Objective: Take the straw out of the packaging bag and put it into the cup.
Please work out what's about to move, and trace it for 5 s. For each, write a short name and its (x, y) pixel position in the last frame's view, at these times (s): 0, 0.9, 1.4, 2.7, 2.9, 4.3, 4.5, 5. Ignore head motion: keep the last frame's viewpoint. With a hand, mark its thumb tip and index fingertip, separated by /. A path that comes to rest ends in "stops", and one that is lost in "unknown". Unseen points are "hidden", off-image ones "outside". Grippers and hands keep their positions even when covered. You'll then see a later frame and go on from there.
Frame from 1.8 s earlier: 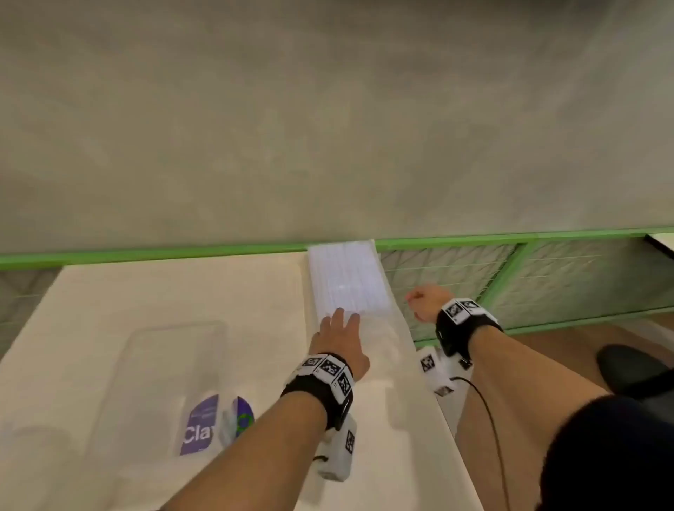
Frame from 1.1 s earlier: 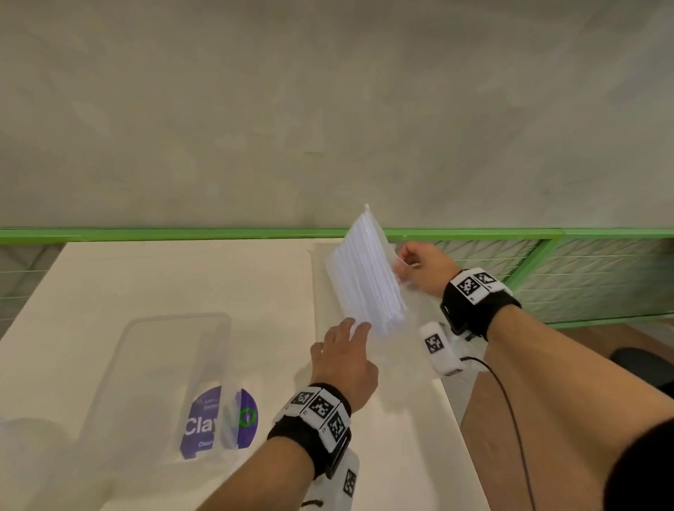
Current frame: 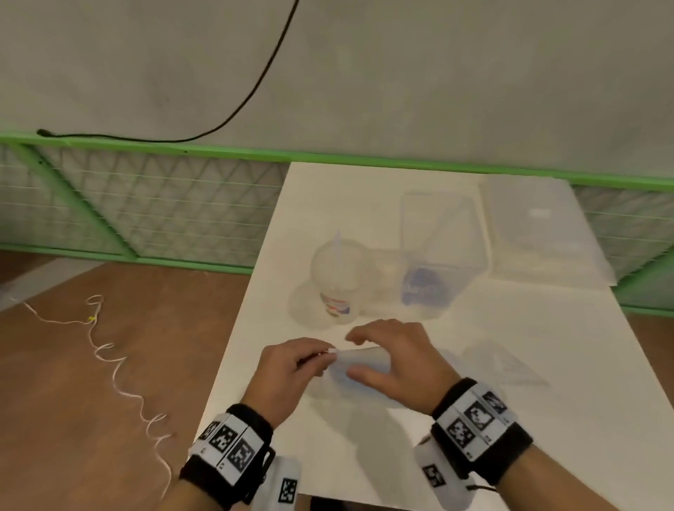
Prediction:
clear plastic bag of straws: (356, 375) (399, 362) (400, 369) (420, 364) (416, 371) (397, 358) stops
left hand: (332, 359)/(340, 358) (319, 344)/(324, 337) (354, 335)/(364, 328) (338, 378)/(351, 313) (335, 394)/(347, 326) (337, 378)/(344, 329) (338, 381)/(340, 319) (339, 381)/(342, 318)
right hand: (350, 370)/(347, 345) (533, 336)/(535, 332) (486, 363)/(482, 359) (514, 367)/(481, 305) (506, 386)/(470, 331) (377, 389)/(362, 326) (377, 374)/(358, 329) (378, 372)/(369, 357)

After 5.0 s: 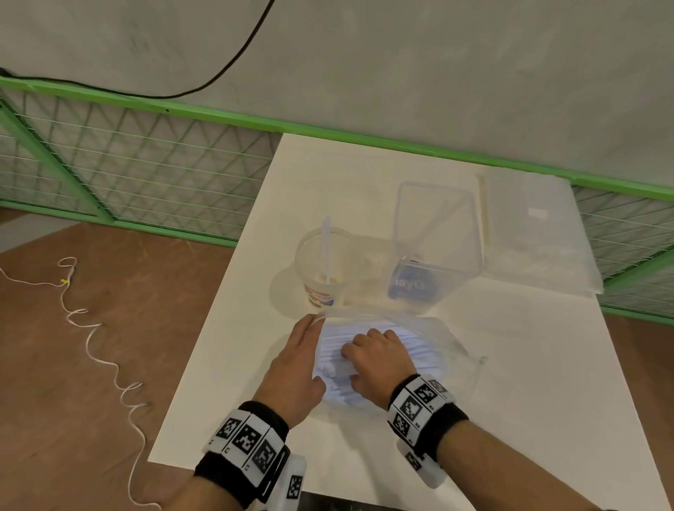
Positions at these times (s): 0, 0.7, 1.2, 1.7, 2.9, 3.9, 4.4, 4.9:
bunch of white wrapped straws: hidden hidden (386, 346) (453, 319) (363, 200) (328, 251) stops
left hand: (317, 377)/(324, 312) (314, 378)/(322, 312) (315, 371)/(323, 307) (317, 371)/(323, 307) (314, 374)/(324, 307) (325, 387)/(337, 314) (320, 395)/(334, 321) (319, 392)/(330, 320)
right hand: (357, 368)/(350, 351) (355, 367)/(359, 354) (380, 351)/(383, 339) (426, 298)/(442, 314) (340, 181)/(357, 185) (379, 408)/(363, 377) (388, 433)/(373, 411) (387, 436)/(379, 417)

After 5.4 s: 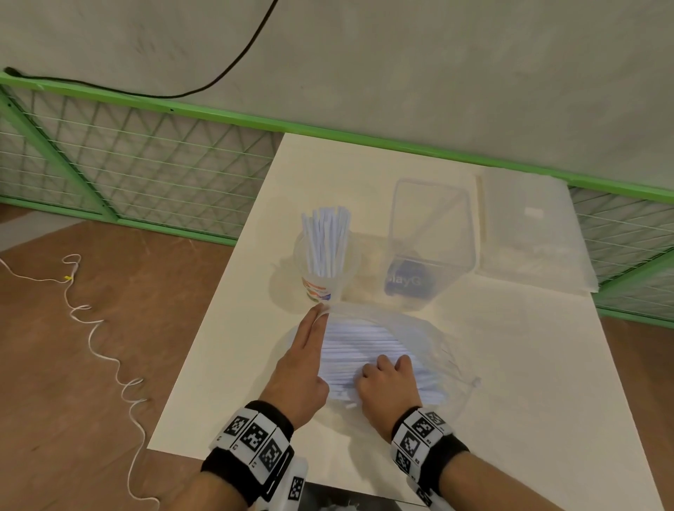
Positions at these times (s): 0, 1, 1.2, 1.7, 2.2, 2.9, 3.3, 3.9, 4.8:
clear plastic bag of straws: (381, 354) (372, 357) (370, 360) (367, 358) (373, 358) (378, 342) (383, 353) stops
bunch of white wrapped straws: hidden (404, 365) (407, 349) (400, 342) (359, 188) hidden hidden hidden hidden
right hand: (390, 424)/(380, 410) (380, 379)/(388, 386) (388, 358)/(394, 367) (378, 349)/(385, 354) (333, 195)/(339, 194) (363, 372)/(341, 367) (380, 428)/(366, 405) (367, 399)/(358, 389) (368, 420)/(355, 399)

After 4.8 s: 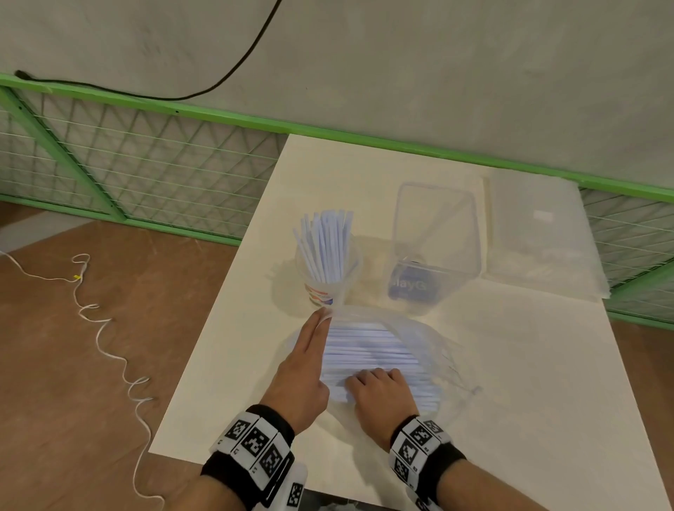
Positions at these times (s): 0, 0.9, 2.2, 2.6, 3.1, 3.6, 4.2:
clear plastic bag of straws: (381, 359) (383, 356) (373, 360) (375, 360) (356, 357) (342, 353) (345, 351)
bunch of white wrapped straws: hidden hidden (411, 367) (431, 191) hidden hidden hidden
left hand: (314, 384)/(330, 311) (314, 380)/(329, 308) (310, 378)/(325, 309) (310, 377)/(321, 307) (295, 378)/(308, 308) (283, 377)/(298, 306) (280, 373)/(296, 304)
right hand: (369, 427)/(357, 406) (369, 387)/(357, 378) (388, 369)/(399, 384) (391, 186)/(400, 191) (317, 223)/(352, 183) (278, 253)/(299, 197) (311, 216)/(306, 202)

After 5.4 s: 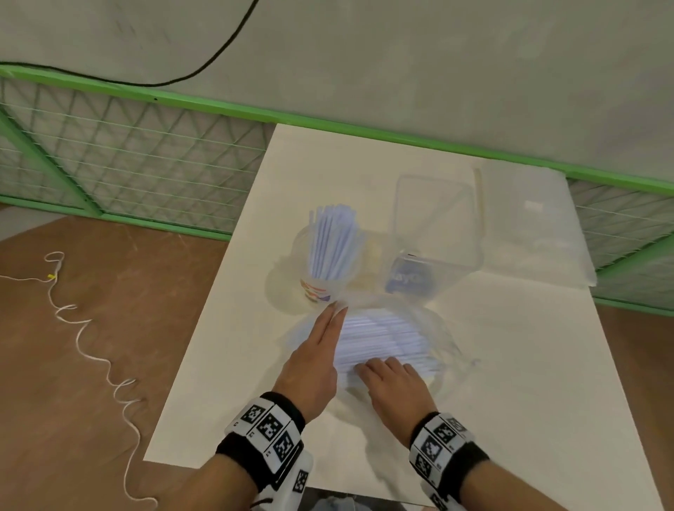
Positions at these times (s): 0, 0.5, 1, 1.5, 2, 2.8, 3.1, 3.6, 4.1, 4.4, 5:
clear plastic bag of straws: (385, 343) (386, 347) (384, 352) (386, 356) (386, 355) (373, 356) (372, 356) (373, 360) (377, 362) (376, 366) (390, 354)
bunch of white wrapped straws: hidden hidden hidden hidden hidden (390, 352) (421, 359) (414, 364) (372, 175) hidden hidden
left hand: (324, 366)/(344, 305) (312, 372)/(336, 311) (311, 380)/(329, 314) (311, 380)/(328, 314) (311, 378)/(328, 311) (308, 373)/(325, 308) (310, 372)/(327, 308) (312, 372)/(328, 307) (311, 374)/(327, 309) (311, 378)/(328, 311) (324, 381)/(340, 312)
right hand: (381, 409)/(362, 379) (382, 408)/(369, 387) (372, 392)/(364, 381) (371, 402)/(366, 387) (368, 377)/(359, 369) (381, 357)/(389, 363) (391, 354)/(398, 359) (395, 369)/(405, 383) (345, 176)/(348, 182) (318, 197)/(342, 161) (390, 423)/(368, 392)

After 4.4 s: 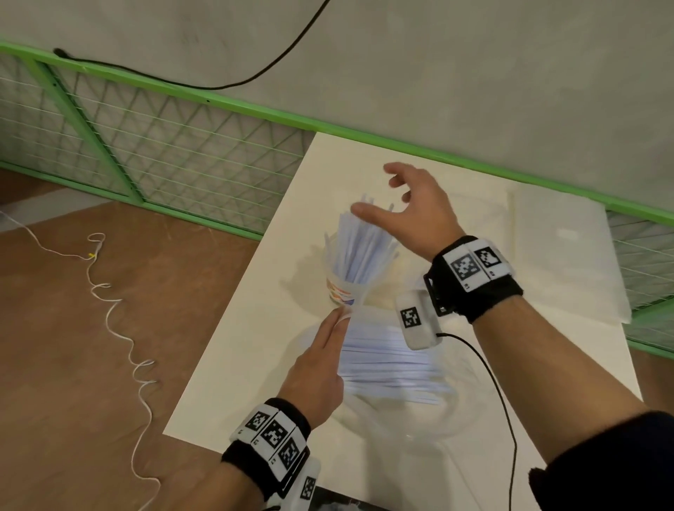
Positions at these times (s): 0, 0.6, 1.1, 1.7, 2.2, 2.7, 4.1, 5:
clear plastic bag of straws: (394, 373) (409, 364) (405, 365) (406, 367) (407, 367) (405, 366) (397, 363) (388, 359)
bunch of white wrapped straws: hidden hidden hidden hidden hidden (408, 395) (387, 224) hidden
right hand: (358, 202)/(382, 171) (400, 434)/(381, 400) (396, 430)/(385, 405) (388, 390)/(377, 375) (384, 389)/(377, 375) (382, 392)/(386, 374) (360, 211)/(388, 171) (321, 247)/(338, 211)

